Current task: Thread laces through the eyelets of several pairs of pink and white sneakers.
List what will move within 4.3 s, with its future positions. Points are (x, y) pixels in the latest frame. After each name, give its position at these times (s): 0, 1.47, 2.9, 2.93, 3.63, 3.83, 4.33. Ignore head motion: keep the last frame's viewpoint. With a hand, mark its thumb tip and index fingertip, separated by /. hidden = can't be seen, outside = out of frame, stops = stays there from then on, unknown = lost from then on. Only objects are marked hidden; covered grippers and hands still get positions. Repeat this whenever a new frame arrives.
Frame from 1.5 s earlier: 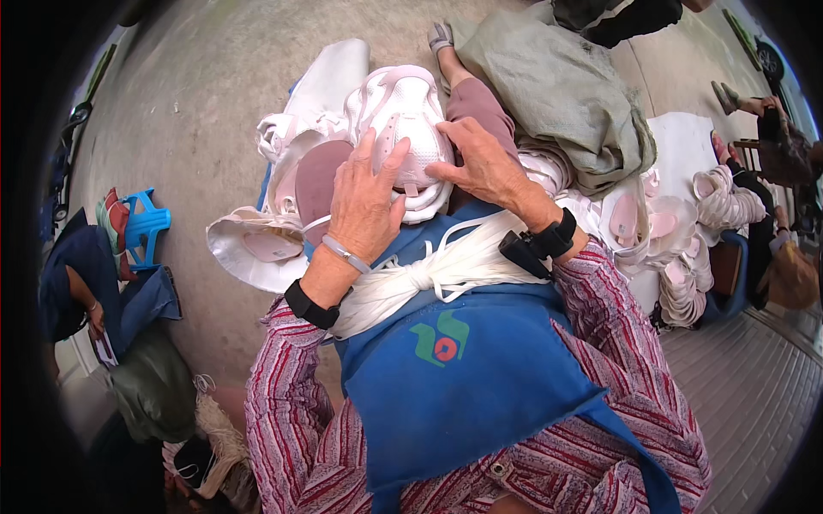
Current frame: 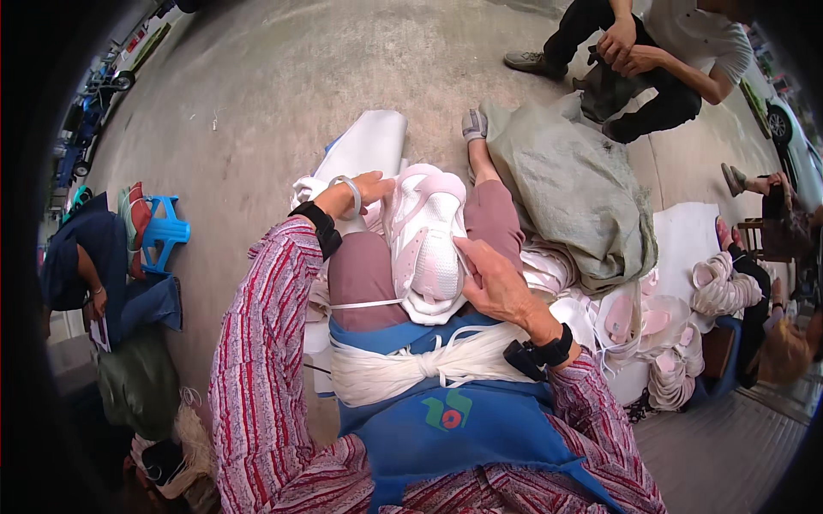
left hand: (390, 184)/(382, 183) (431, 278)/(451, 242) (402, 275)/(399, 254) (401, 274)/(397, 255) (395, 279)/(395, 266) (402, 278)/(402, 265) (409, 278)/(408, 265)
right hand: (469, 282)/(457, 241) (474, 261)/(469, 229) (436, 276)/(426, 250) (436, 276)/(426, 251) (437, 285)/(428, 270) (438, 286)/(424, 266) (450, 278)/(456, 257)

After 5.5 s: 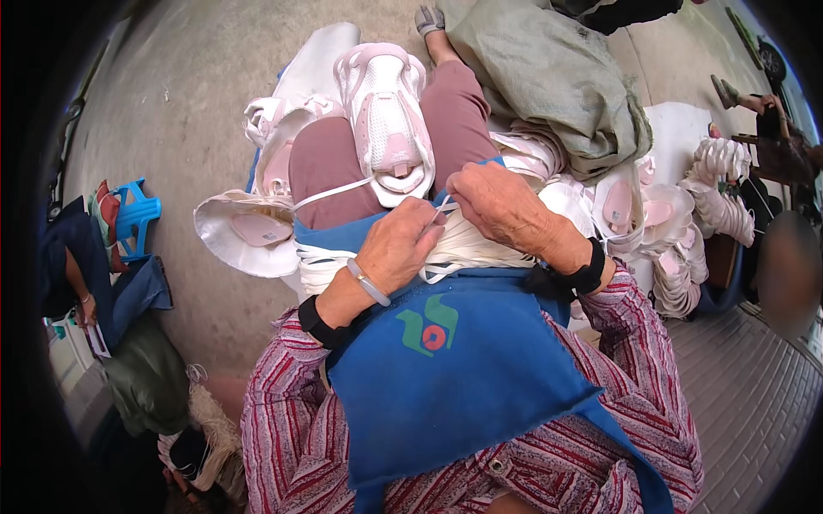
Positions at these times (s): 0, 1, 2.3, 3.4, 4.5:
flat white shoelace: (444, 206) (334, 66) (420, 144) (388, 212) (391, 217)
left hand: (439, 231)/(436, 220) (118, 235)/(121, 237) (310, 149)/(311, 140) (369, 144)/(359, 152) (343, 119)/(339, 113)
right hand: (461, 203)/(458, 192) (639, 41)/(636, 41) (436, 205)/(425, 196) (409, 150)/(423, 126) (402, 106)/(403, 102)

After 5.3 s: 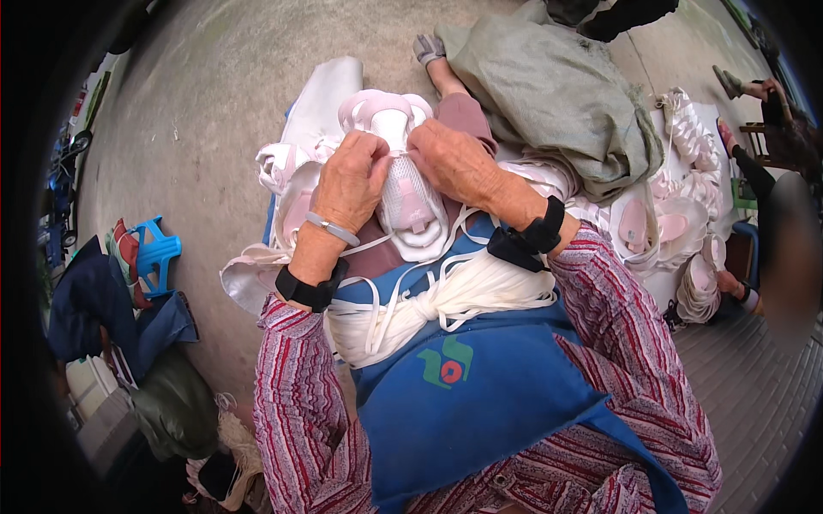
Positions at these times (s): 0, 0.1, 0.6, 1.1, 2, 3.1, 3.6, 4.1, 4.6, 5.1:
flat white shoelace: (418, 265) (417, 267) (414, 267) (416, 268) (364, 165) (361, 210) (371, 217) (376, 252) (267, 188) (259, 219)
left hand: (386, 162)/(381, 154) (386, 162)/(382, 155) (378, 170)/(370, 159) (378, 168)/(371, 159) (332, 179)/(328, 180) (342, 243)/(346, 224) (364, 257)/(365, 234) (372, 202)/(390, 189) (85, 322)/(86, 292) (106, 427)/(105, 418)
right hand: (414, 156)/(419, 147) (413, 157)/(417, 148) (409, 159)/(403, 149) (402, 161)/(406, 152) (410, 143)/(402, 130) (370, 213)/(353, 220) (378, 196)/(360, 200) (371, 190)/(365, 178) (437, 150)/(428, 145) (431, 164)/(428, 154)

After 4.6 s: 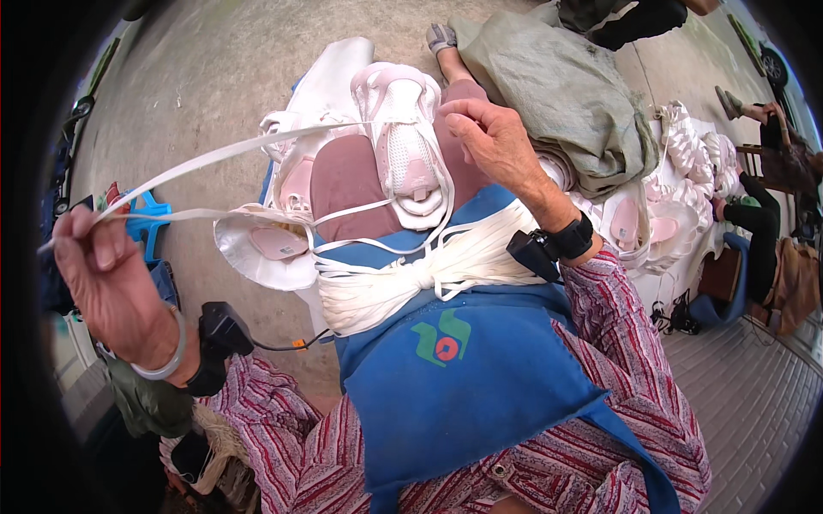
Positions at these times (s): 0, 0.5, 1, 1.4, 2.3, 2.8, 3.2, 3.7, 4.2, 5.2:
flat white shoelace: (276, 137) (254, 189) (310, 184) (369, 138) (436, 121) (404, 122) stops
left hand: (67, 253)/(74, 220) (80, 392)/(79, 382) (78, 311)/(79, 274) (406, 153)/(414, 146) (113, 274)/(117, 258) (258, 159)/(251, 152) (360, 116)/(353, 121) (364, 124)/(357, 124) (366, 144)/(359, 144) (378, 123)/(373, 125)
right hand: (448, 121)/(438, 117) (439, 137)/(436, 129) (468, 100)/(457, 96) (414, 162)/(411, 129) (794, 178)/(797, 166) (445, 125)/(440, 115) (445, 126)/(445, 120) (456, 111)/(452, 101) (437, 129)/(438, 127) (432, 118)/(439, 125)

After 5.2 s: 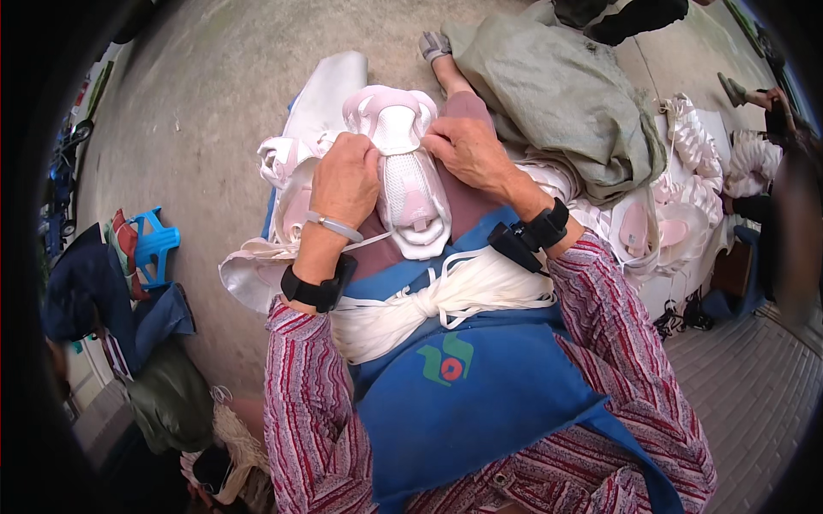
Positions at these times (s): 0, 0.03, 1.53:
left hand: (374, 150)/(370, 152) (374, 151)/(370, 152) (385, 172)/(373, 140)
right hand: (428, 142)/(437, 148) (426, 142)/(435, 148) (433, 164)/(423, 152)

